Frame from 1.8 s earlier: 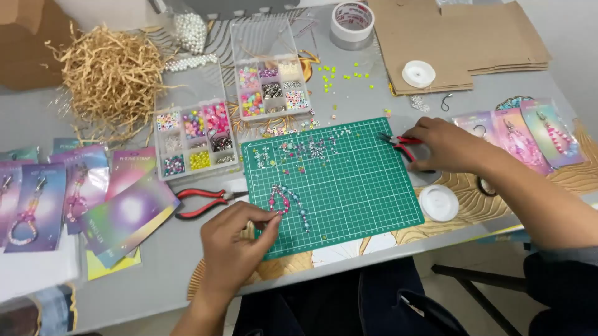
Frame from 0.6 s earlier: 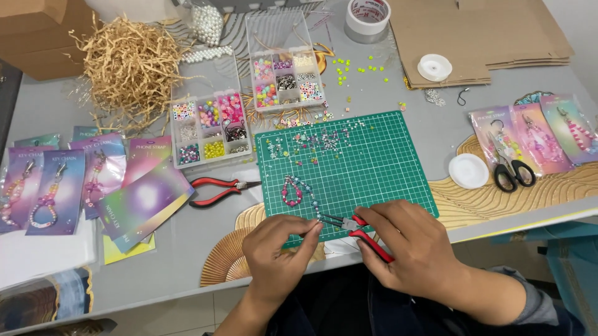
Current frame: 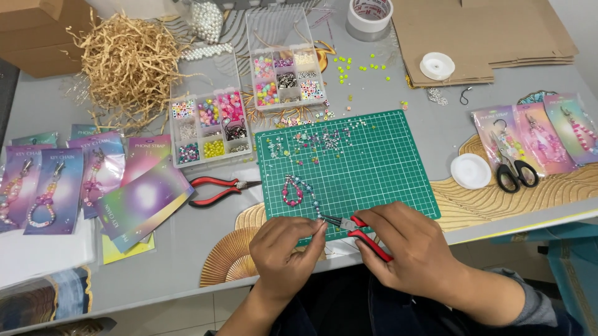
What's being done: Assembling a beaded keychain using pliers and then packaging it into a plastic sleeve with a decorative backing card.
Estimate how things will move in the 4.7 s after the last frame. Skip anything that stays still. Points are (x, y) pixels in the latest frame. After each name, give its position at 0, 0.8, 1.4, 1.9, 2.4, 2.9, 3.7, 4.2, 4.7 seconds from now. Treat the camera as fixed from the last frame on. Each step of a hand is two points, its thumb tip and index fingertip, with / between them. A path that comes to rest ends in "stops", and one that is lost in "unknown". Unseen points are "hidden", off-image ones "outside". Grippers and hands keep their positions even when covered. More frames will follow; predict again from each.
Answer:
red-handled round-nose pliers: (357, 231) (371, 198) (354, 150) (349, 159) (347, 160) (343, 163) (345, 165) (344, 166) (381, 175)
red-handled needle-nose pliers: (225, 189) (236, 180) (287, 162) (288, 163) (288, 162) (287, 165) (290, 171) (290, 170) (264, 163)
left hand: (324, 223)/(318, 230) (234, 189)/(229, 177) (280, 177)/(280, 160) (284, 181)/(281, 166) (285, 180)/(282, 164) (294, 182)/(282, 164) (296, 188)/(283, 174) (297, 189)/(283, 174) (277, 181)/(260, 170)
right hand: (355, 240)/(358, 215) (370, 206)/(371, 188) (353, 157)/(354, 142) (353, 164)/(352, 150) (349, 165)/(347, 153) (345, 167)/(344, 156) (344, 174)/(342, 161) (344, 176)/(341, 163) (388, 189)/(382, 171)

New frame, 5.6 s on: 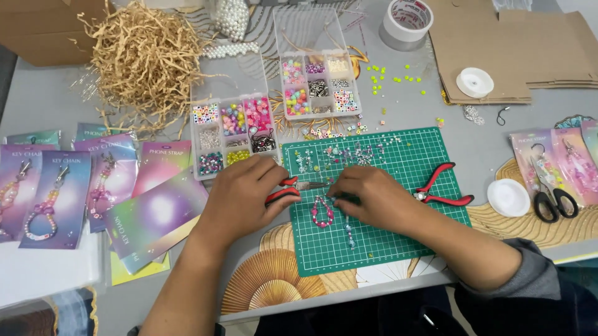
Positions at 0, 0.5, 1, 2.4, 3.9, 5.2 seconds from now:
red-handled needle-nose pliers: (292, 189) (300, 206) (309, 208) (311, 209) (313, 208) (317, 208)
blue beaded strand: (347, 224) (364, 206) (371, 197) (366, 197) (372, 194) hidden
left hand: (302, 197)/(287, 180) (310, 215)/(298, 195) (317, 216)/(304, 197) (323, 219)/(302, 201) (323, 218)/(309, 204) (325, 220)/(314, 199)
right hand: (336, 203)/(334, 197) (370, 215)/(358, 203) (361, 203)/(354, 199) (354, 204)/(361, 188) (359, 202)/(371, 190) (357, 202)/(352, 203)

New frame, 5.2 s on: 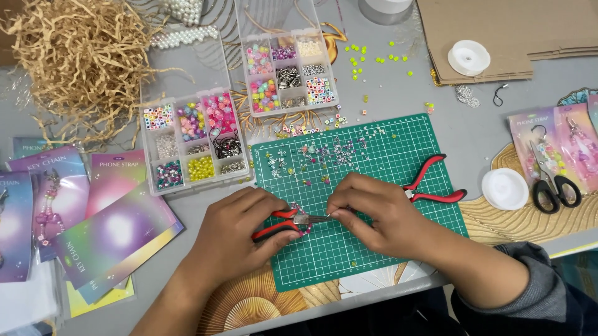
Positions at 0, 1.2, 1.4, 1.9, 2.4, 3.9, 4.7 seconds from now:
red-handled needle-nose pliers: (291, 220) (287, 212) (288, 212) (290, 218) (289, 220) (279, 211) (290, 224)
left hand: (299, 235)/(287, 210) (280, 220)/(268, 211) (281, 220)/(269, 211) (301, 239)/(284, 201) (302, 236)/(282, 213) (290, 222)/(265, 209) (301, 239)/(286, 214)

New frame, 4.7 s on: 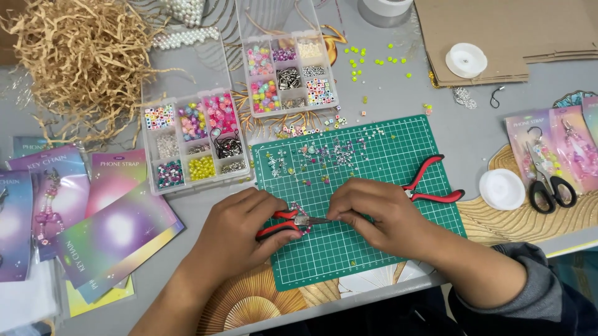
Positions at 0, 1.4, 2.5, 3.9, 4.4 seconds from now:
blue beaded strand: hidden (350, 208) (347, 220) stops
right hand: (336, 213)/(330, 217) (344, 214)/(340, 205) (335, 217)/(341, 211) stops

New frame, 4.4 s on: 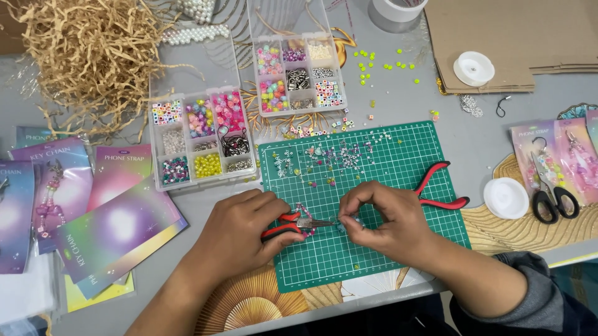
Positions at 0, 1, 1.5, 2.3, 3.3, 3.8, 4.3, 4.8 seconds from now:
red-handled needle-nose pliers: (293, 225) (291, 230) (277, 231) (261, 208) (276, 217) (272, 214) (272, 215) (266, 211)
blue beaded strand: (352, 223) (339, 231) (313, 238) (300, 212) hidden hidden hidden hidden
silver keychain clasp: hidden hidden hidden hidden (329, 190) (321, 195) (318, 204) (307, 201)
left hand: (305, 238)/(285, 221) (301, 246)/(289, 224) (284, 248)/(285, 230) (264, 220)/(275, 213) (283, 231)/(288, 217) (280, 229)/(286, 219) (285, 223)/(284, 215) (277, 223)/(276, 210)
right hand: (342, 217)/(348, 211) (333, 224)/(337, 217) (375, 215)/(368, 210) (302, 71)/(299, 76) (329, 193)/(326, 185) (324, 195)/(316, 185) (323, 200)/(310, 200) (318, 204)/(316, 201)

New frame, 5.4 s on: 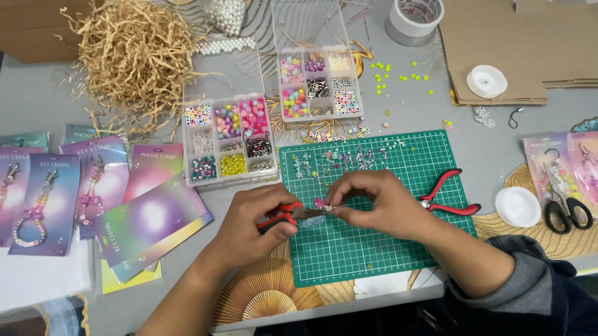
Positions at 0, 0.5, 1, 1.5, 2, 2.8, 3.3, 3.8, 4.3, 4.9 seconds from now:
red-handled needle-nose pliers: (288, 216) (301, 221) (308, 221) (311, 220) (311, 220) (310, 221) (310, 221) (304, 226) (297, 220) (302, 214)
blue beaded strand: (314, 222) (329, 229) (338, 228) (341, 225) hidden hidden hidden hidden hidden hidden
pink beaded loop: (320, 203) (358, 211) (369, 221) (370, 231) (370, 234) (368, 232) (365, 229) (360, 236) (335, 213) (342, 213)
silver keychain clasp: (328, 209) (340, 217) (347, 216) (348, 213) (348, 212) (346, 214) (346, 213) (345, 222) (330, 207) (336, 203)
left hand: (299, 225)/(298, 215) (308, 233)/(308, 223) (319, 234)/(309, 221) (322, 236)/(311, 215) (322, 236)/(308, 215) (322, 236)/(308, 217) (322, 236)/(309, 215) (313, 239)/(307, 226) (307, 231)/(306, 220) (311, 227)/(305, 222)
right hand: (334, 213)/(332, 206) (368, 208)/(366, 204) (371, 214)/(369, 196) (366, 219)/(394, 209) (366, 217)/(394, 206) (364, 215)/(393, 208) (361, 214)/(390, 208) (350, 216)/(355, 209) (342, 201)/(338, 193) (446, 215)/(435, 170)

